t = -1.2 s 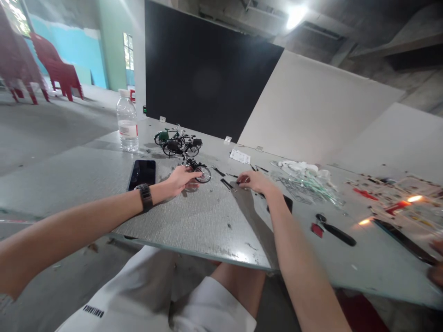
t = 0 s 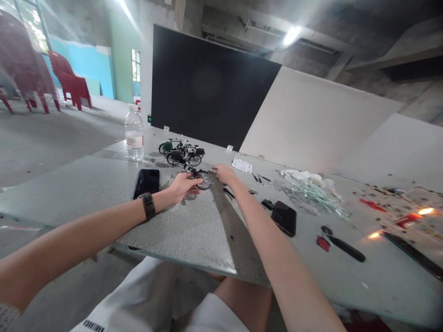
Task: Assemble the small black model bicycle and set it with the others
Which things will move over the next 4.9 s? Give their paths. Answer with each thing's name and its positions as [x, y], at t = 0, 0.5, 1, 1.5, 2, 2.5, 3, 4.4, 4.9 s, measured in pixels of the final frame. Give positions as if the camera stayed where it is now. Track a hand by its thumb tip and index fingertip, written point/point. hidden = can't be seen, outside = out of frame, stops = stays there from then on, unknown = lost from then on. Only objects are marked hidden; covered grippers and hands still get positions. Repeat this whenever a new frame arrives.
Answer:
small black model bicycle: [198, 177] [197, 177] [198, 177] [198, 179] [201, 180] [201, 181] [213, 209] [193, 215] [204, 173]
left hand: [205, 180]/[200, 178] [204, 178]/[199, 177] [204, 179]/[198, 177] [203, 182]/[198, 178] [205, 183]/[200, 180] [207, 184]/[203, 182] [224, 220]/[217, 216] [202, 225]/[199, 221] [211, 178]/[208, 174]
right hand: [214, 171]/[211, 171] [213, 172]/[212, 174] [227, 171]/[225, 172] [255, 189]/[251, 190] [262, 200]/[258, 196] [263, 206]/[258, 203] [259, 204]/[255, 201] [203, 174]/[203, 174] unknown

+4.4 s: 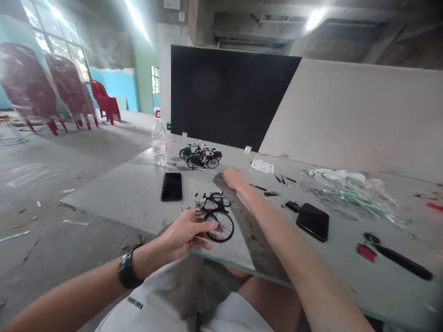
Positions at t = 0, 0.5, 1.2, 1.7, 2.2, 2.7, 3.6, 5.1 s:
small black model bicycle: [214, 214] [222, 176] [216, 179] [215, 179] [216, 179] [216, 179] [217, 182] [216, 183]
left hand: [222, 223]/[219, 220] [229, 181]/[226, 177] [225, 184]/[221, 183] [226, 184]/[221, 184] [225, 183]/[220, 184] [226, 183]/[221, 183] [226, 185]/[221, 176] [224, 186]/[223, 180]

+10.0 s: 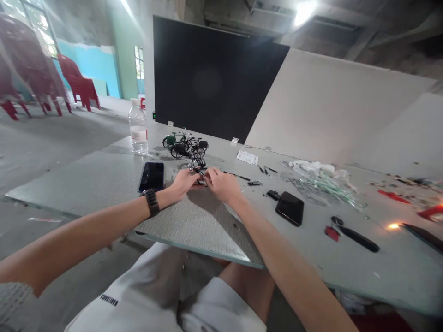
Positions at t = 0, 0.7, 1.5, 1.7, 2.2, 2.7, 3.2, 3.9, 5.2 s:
left hand: [204, 176]/[204, 174] [202, 176]/[202, 167] [203, 176]/[203, 173] [202, 177]/[204, 171] [204, 175]/[204, 167] [207, 172]/[206, 161] [209, 167]/[207, 172] [205, 167]/[201, 170] [205, 165]/[204, 168]
right hand: [205, 176]/[207, 176] [207, 179]/[207, 176] [211, 178]/[208, 177] [210, 178]/[208, 177] [207, 177]/[206, 175] [213, 167]/[216, 172] [207, 168]/[209, 173] stops

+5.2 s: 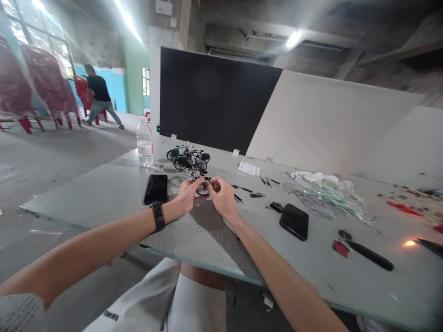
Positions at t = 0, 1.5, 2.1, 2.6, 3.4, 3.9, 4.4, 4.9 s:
small black model bicycle: [200, 182] [201, 181] [200, 182] [206, 185] [207, 189] [215, 183] [217, 178] [218, 175]
left hand: [206, 178]/[206, 180] [206, 179]/[205, 181] [206, 179]/[205, 181] [208, 178]/[209, 186] [216, 194]/[212, 183] [212, 187]/[209, 178] stops
right hand: [208, 183]/[210, 187] [210, 183]/[210, 187] [208, 182]/[210, 186] [207, 183]/[209, 181] [213, 179]/[207, 183] [209, 185]/[207, 183] [211, 184]/[208, 179] [211, 183]/[208, 178]

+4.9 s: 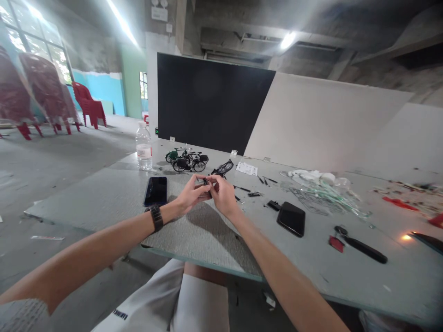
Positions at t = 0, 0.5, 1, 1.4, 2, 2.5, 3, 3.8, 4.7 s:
small black model bicycle: [215, 176] [216, 177] [216, 177] [211, 176] [203, 181] [208, 183] stops
left hand: [211, 185]/[205, 180] [211, 185]/[205, 180] [211, 185]/[205, 181] [207, 179]/[203, 178] [206, 183]/[196, 180] [207, 187]/[205, 178] [204, 189]/[203, 178] [170, 183]/[166, 177] [158, 185]/[166, 173]
right hand: [209, 184]/[206, 179] [210, 183]/[205, 178] [210, 183]/[205, 179] [209, 180]/[206, 178] [225, 173]/[225, 173] [223, 176]/[223, 170] [221, 180]/[222, 177] stops

